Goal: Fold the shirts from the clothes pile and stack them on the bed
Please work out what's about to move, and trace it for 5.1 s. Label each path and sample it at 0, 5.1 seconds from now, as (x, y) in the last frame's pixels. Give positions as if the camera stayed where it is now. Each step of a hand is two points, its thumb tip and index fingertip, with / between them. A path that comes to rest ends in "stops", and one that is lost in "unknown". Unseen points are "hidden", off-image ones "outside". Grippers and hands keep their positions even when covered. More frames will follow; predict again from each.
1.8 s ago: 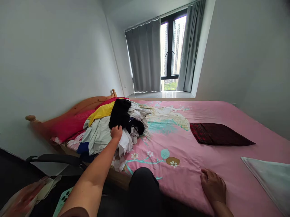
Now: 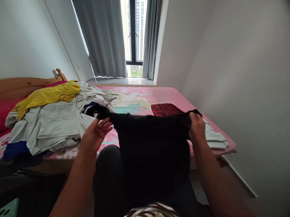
black T-shirt: (153, 154) (155, 148)
left hand: (103, 120)/(107, 119) (108, 133)/(110, 129)
right hand: (188, 125)/(184, 123) (215, 142)/(213, 141)

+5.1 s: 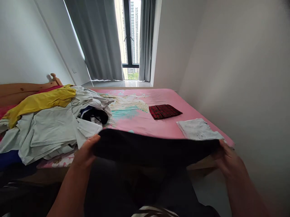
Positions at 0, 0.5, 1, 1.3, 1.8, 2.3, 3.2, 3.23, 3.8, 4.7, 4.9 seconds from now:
black T-shirt: (154, 149) (152, 146) (149, 135) (149, 136) (150, 136) (148, 137) (148, 139) (148, 139) (153, 148) (156, 168) (166, 118)
left hand: (105, 136)/(108, 132) (93, 125)/(91, 118) (131, 145)/(132, 143) (133, 146)/(134, 142) (132, 151)/(132, 151) (132, 154)/(131, 154) (129, 155)/(128, 153) (129, 155)/(128, 153) (122, 161)/(126, 152) (119, 130)/(121, 125) (125, 102)/(126, 96)
right hand: (214, 140)/(211, 139) (208, 131)/(205, 129) (174, 142)/(171, 139) (172, 139)/(170, 137) (177, 147)/(174, 143) (173, 149)/(170, 146) (174, 152)/(170, 150) (174, 151)/(171, 149) (188, 155)/(185, 152) (202, 136)/(196, 132) (216, 129)/(218, 116)

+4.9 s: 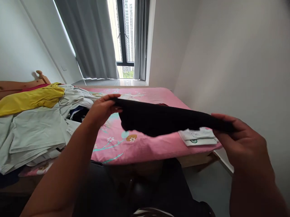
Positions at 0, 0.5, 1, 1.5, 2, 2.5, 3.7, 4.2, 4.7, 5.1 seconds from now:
black T-shirt: (161, 119) (138, 136) (138, 136) (138, 137) (140, 137) (140, 137) (137, 137) stops
left hand: (117, 103)/(120, 97) (98, 134)/(98, 133) (123, 158)/(122, 162) (120, 161)/(117, 161) (161, 155)/(160, 151) (152, 152)/(154, 150) (156, 163)/(158, 152) (154, 168)/(158, 154) (157, 166)/(161, 155) (147, 153)/(149, 147)
right hand: (211, 131)/(213, 118) (130, 186)/(125, 182) (166, 149)/(167, 144) (168, 152)/(169, 147) (169, 151)/(168, 146) (165, 154)/(168, 145) (175, 160)/(171, 153) (162, 131)/(156, 127) (164, 129)/(163, 130) (162, 133)/(164, 133)

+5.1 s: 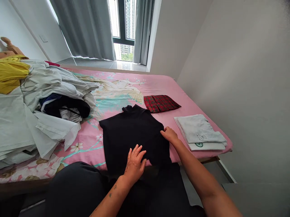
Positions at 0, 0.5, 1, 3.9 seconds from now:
black T-shirt: (134, 137) (136, 135) (138, 138) (140, 143)
left hand: (144, 158)/(147, 151) (123, 158)/(120, 149) (115, 168)/(114, 171) (105, 166)/(102, 164)
right hand: (162, 131)/(164, 131) (165, 130)/(166, 132) (163, 134)/(167, 139) (170, 165)/(171, 164)

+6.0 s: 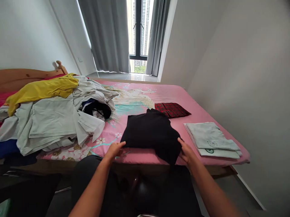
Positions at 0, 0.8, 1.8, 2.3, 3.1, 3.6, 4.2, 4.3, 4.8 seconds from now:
black T-shirt: (151, 133) (151, 137) (152, 137) (150, 128) (149, 129) (149, 129) (151, 128) (151, 128) (151, 126)
left hand: (126, 141)/(124, 145) (129, 154)/(125, 161) (123, 160)/(130, 153) (128, 135)/(126, 140) (129, 135)/(126, 141) (128, 135)/(126, 136) (131, 139)/(131, 132) (132, 138)/(133, 131) (145, 142)/(149, 136)
right hand: (177, 137)/(175, 141) (179, 147)/(180, 153) (182, 164)/(173, 156) (173, 134)/(174, 139) (170, 134)/(172, 138) (170, 133)/(172, 136) (178, 139)/(178, 140) (179, 138)/(178, 138) (163, 141)/(162, 136)

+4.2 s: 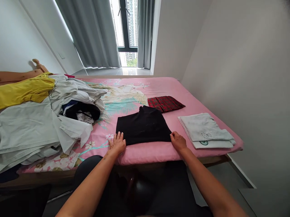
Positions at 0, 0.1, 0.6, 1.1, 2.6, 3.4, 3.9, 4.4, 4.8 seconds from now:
black T-shirt: (143, 127) (144, 127) (143, 124) (143, 124) (143, 124) (142, 128) (144, 140) stops
left hand: (123, 140)/(123, 133) (123, 140)/(125, 131) (138, 142)/(141, 135) (151, 128)/(151, 125) (153, 135)/(153, 128) (119, 145)/(125, 139) (115, 166)/(124, 157) (132, 158)/(129, 147) (134, 143)/(136, 136)
right hand: (172, 134)/(172, 135) (172, 134)/(172, 134) (156, 139)/(156, 133) (157, 138)/(157, 132) (159, 136)/(161, 129) (170, 139)/(163, 135) (181, 157)/(172, 148) (158, 150)/(157, 143) (141, 140)/(138, 138)

